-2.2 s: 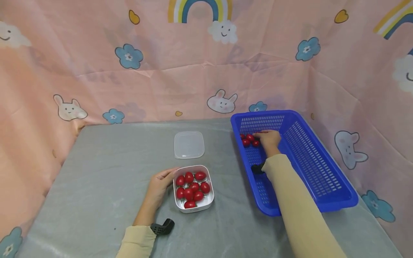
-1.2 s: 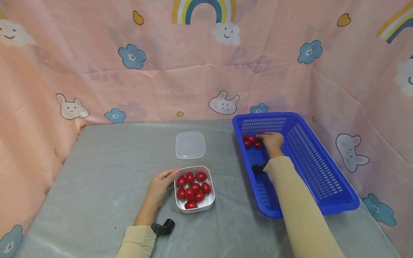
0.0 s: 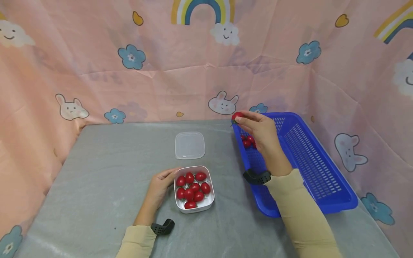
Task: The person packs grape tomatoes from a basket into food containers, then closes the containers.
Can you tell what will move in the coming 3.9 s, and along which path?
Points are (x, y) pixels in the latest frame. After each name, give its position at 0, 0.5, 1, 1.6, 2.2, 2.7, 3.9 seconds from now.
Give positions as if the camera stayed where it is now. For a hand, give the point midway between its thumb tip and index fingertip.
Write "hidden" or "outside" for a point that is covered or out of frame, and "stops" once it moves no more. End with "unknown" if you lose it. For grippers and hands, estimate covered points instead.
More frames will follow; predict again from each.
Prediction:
red grape tomato: (237, 118) (215, 142) (199, 167) (186, 179) stops
right hand: (243, 115) (222, 139) (205, 164) (191, 177) (191, 179) (206, 160) (268, 126)

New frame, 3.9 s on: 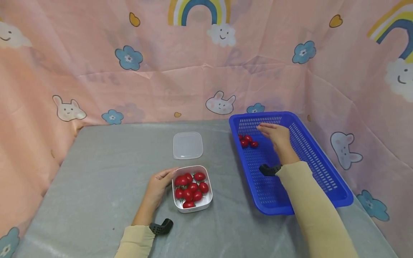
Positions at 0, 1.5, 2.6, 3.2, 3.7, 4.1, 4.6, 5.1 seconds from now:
red grape tomato: (254, 144) (256, 141) (208, 146) (192, 171) (192, 177) stops
right hand: (265, 125) (261, 136) (212, 144) (196, 169) (193, 178) (194, 182) (199, 154) (231, 120)

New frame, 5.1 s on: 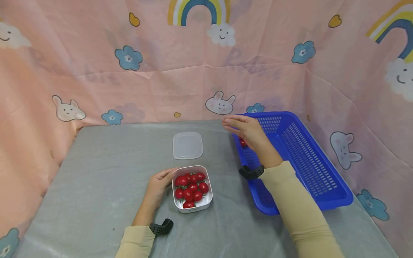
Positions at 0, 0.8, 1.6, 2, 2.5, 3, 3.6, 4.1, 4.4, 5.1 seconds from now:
red grape tomato: (248, 139) (248, 139) (248, 138) (249, 132) (239, 121) (222, 133) (200, 165) (187, 188) (183, 193) (182, 203)
right hand: (230, 120) (258, 124) (253, 136) (253, 129) (245, 118) (228, 130) (205, 162) (191, 186) (187, 191) (188, 186)

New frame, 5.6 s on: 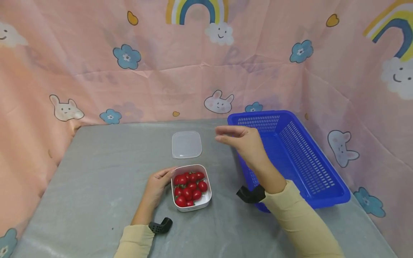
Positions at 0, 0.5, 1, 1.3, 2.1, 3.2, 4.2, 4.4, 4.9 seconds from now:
red grape tomato: (243, 142) (243, 142) (243, 142) (243, 142) (244, 136) (215, 136) (190, 174) (192, 178) (192, 182)
right hand: (222, 133) (248, 122) (249, 130) (250, 134) (249, 134) (218, 135) (193, 172) (194, 177) (195, 181)

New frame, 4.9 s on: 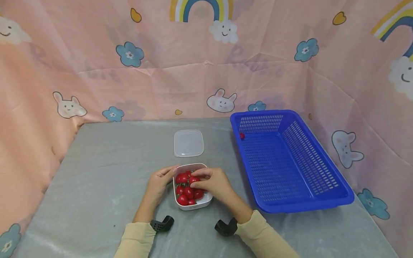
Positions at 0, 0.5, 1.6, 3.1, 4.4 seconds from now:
red grape tomato: (243, 135) (243, 135) (243, 135) (243, 136) (246, 127)
right hand: (197, 180) (197, 179) (244, 121) (249, 131) (250, 125)

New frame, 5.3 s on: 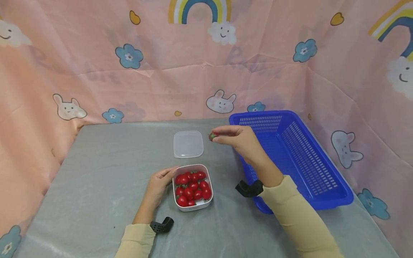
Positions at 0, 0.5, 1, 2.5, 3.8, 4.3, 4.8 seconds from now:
red grape tomato: (214, 135) (197, 167) (195, 179) stops
translucent square container lid: (188, 144) (188, 144) (188, 144) (188, 144) (184, 141) (185, 146) (191, 158)
left hand: (184, 169) (184, 169) (184, 169) (173, 141) (175, 141) (176, 146) (180, 163)
right hand: (219, 136) (201, 166) (199, 180) (210, 132) (206, 136) (209, 140) (215, 153)

